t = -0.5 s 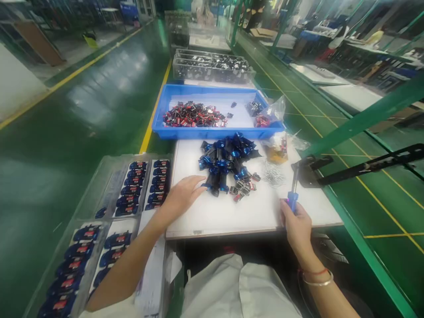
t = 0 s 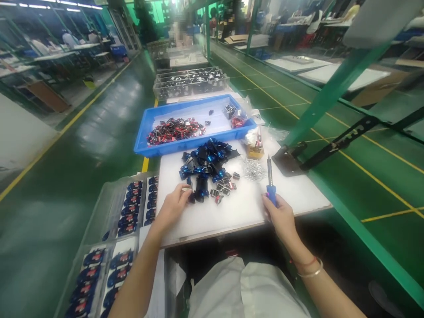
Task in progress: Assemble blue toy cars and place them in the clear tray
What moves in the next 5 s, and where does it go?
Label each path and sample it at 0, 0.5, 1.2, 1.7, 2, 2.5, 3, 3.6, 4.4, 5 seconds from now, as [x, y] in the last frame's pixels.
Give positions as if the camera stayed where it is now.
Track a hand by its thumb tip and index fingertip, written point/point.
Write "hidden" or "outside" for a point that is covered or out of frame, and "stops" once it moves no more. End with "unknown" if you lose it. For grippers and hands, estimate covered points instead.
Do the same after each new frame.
blue-handled soldering iron: [271, 187] [298, 189] [300, 177] stops
blue and black toy car chassis: [201, 188] [201, 188] [196, 191] [193, 195] [185, 198] [189, 196] [199, 192] [245, 201] [252, 203] [253, 205]
thin metal pin: hidden hidden hidden hidden hidden hidden hidden [259, 206] [251, 208] [252, 209]
left hand: [189, 190]/[190, 190] [191, 186]/[189, 173] [189, 186]/[190, 177] [185, 191]/[185, 188] [180, 197]/[175, 196] [182, 193]/[179, 191] [193, 190]/[190, 190] [239, 201]/[235, 190] [246, 212]/[243, 192] [250, 213]/[247, 195]
right hand: [261, 195]/[261, 198] [296, 197]/[293, 197] [275, 181]/[271, 181] [256, 181]/[256, 186] [258, 184]/[258, 185] [258, 193]/[258, 195] [275, 204]/[261, 204] [268, 206]/[261, 206] [264, 210]/[253, 207] [263, 212]/[253, 207]

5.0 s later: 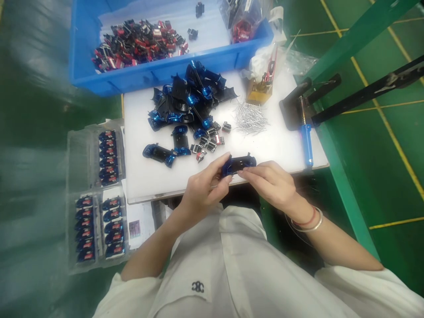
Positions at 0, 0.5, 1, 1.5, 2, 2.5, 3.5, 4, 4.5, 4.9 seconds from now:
blue-handled soldering iron: [305, 130] [305, 130] [305, 130] [305, 130] [305, 130] [305, 130] [316, 134] [285, 176] [275, 179] [274, 178]
blue and black toy car chassis: [238, 164] [235, 163] [229, 164] [227, 164] [231, 177] [239, 183] [235, 158] stops
left hand: [230, 178]/[231, 155] [229, 177]/[230, 156] [224, 167]/[221, 154] [220, 166]/[219, 155] [224, 176]/[223, 165] [232, 187]/[237, 185] [234, 156]/[232, 156] stops
right hand: [248, 175]/[236, 172] [245, 174]/[235, 171] [240, 174]/[229, 173] [236, 172]/[229, 173] [241, 176]/[239, 180] [243, 181]/[242, 184] [314, 146]/[313, 149] [292, 186]/[286, 183] [280, 187]/[275, 182] [279, 186]/[274, 182]

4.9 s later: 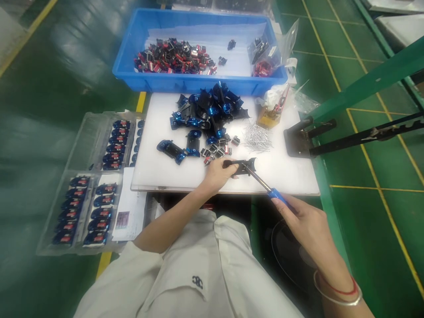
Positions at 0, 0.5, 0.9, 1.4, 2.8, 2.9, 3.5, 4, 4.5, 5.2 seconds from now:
blue-handled soldering iron: [272, 192] [273, 193] [297, 176] [273, 160] [235, 141] [231, 142] [230, 145] [261, 167] [263, 168] [252, 176]
blue and black toy car chassis: [239, 167] [239, 167] [240, 168] [246, 173] [197, 173] [193, 174] [194, 174] [206, 179] [218, 179] [232, 177]
left hand: [237, 165]/[239, 166] [238, 166]/[239, 167] [239, 166]/[239, 166] [240, 175]/[245, 175] [195, 178]/[187, 165] [192, 180]/[183, 166] [193, 180]/[186, 167] [203, 182]/[197, 167] [217, 184]/[211, 168] [230, 185]/[229, 166]
right hand: [277, 197]/[271, 196] [280, 204]/[276, 197] [292, 183]/[291, 183] [267, 164]/[263, 172] [230, 152]/[228, 152] [227, 150]/[225, 152] [224, 154]/[226, 156] [259, 179]/[257, 180] [257, 171]/[259, 177] [242, 181]/[240, 179]

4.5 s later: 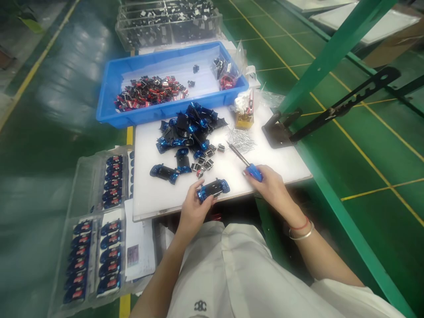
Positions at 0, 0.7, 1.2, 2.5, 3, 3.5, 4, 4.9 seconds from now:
blue-handled soldering iron: [250, 168] [240, 178] [243, 180] [249, 168] [252, 167] [248, 162] [257, 157] [266, 192]
blue and black toy car chassis: [213, 189] [224, 185] [228, 185] [222, 177] [230, 179] [229, 177] [231, 167] [230, 166]
left hand: [212, 194]/[204, 181] [224, 192]/[219, 175] [231, 196]/[227, 177] [228, 179]/[223, 176] [233, 178]/[231, 178] [233, 178]/[230, 174] [231, 169]/[230, 167] [231, 168]/[230, 163]
right hand: [246, 173]/[251, 177] [232, 186]/[231, 184] [236, 185]/[238, 186] [240, 178]/[235, 176] [242, 176]/[241, 175] [240, 172]/[239, 169] [251, 166]/[252, 167] [273, 197]/[266, 195]

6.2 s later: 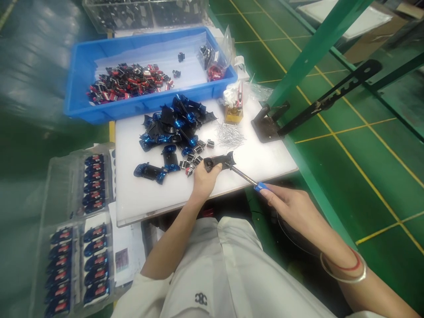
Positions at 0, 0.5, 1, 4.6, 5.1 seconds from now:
blue-handled soldering iron: [258, 185] [256, 186] [273, 174] hidden [244, 163]
blue and black toy car chassis: [220, 163] [220, 163] [220, 162] [72, 212] [71, 207]
left hand: [220, 164]/[218, 160] [219, 164]/[218, 159] [219, 165]/[218, 159] [62, 208]/[62, 206] [109, 178]/[114, 170]
right hand: [262, 189]/[256, 194] [260, 189]/[258, 201] [277, 177]/[279, 193] unknown

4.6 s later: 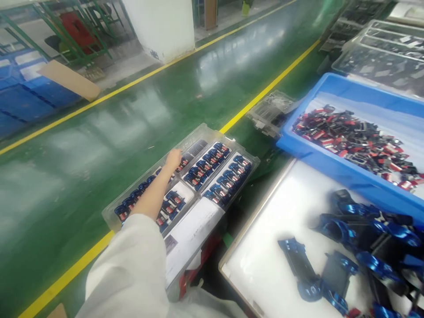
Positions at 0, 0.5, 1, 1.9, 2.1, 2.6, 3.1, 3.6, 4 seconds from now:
blue and black toy car chassis: [299, 268] [299, 268] [305, 255] outside outside outside outside outside outside
left hand: [184, 156]/[184, 153] [283, 228]/[288, 219] [310, 258]/[298, 228] outside outside outside outside outside outside

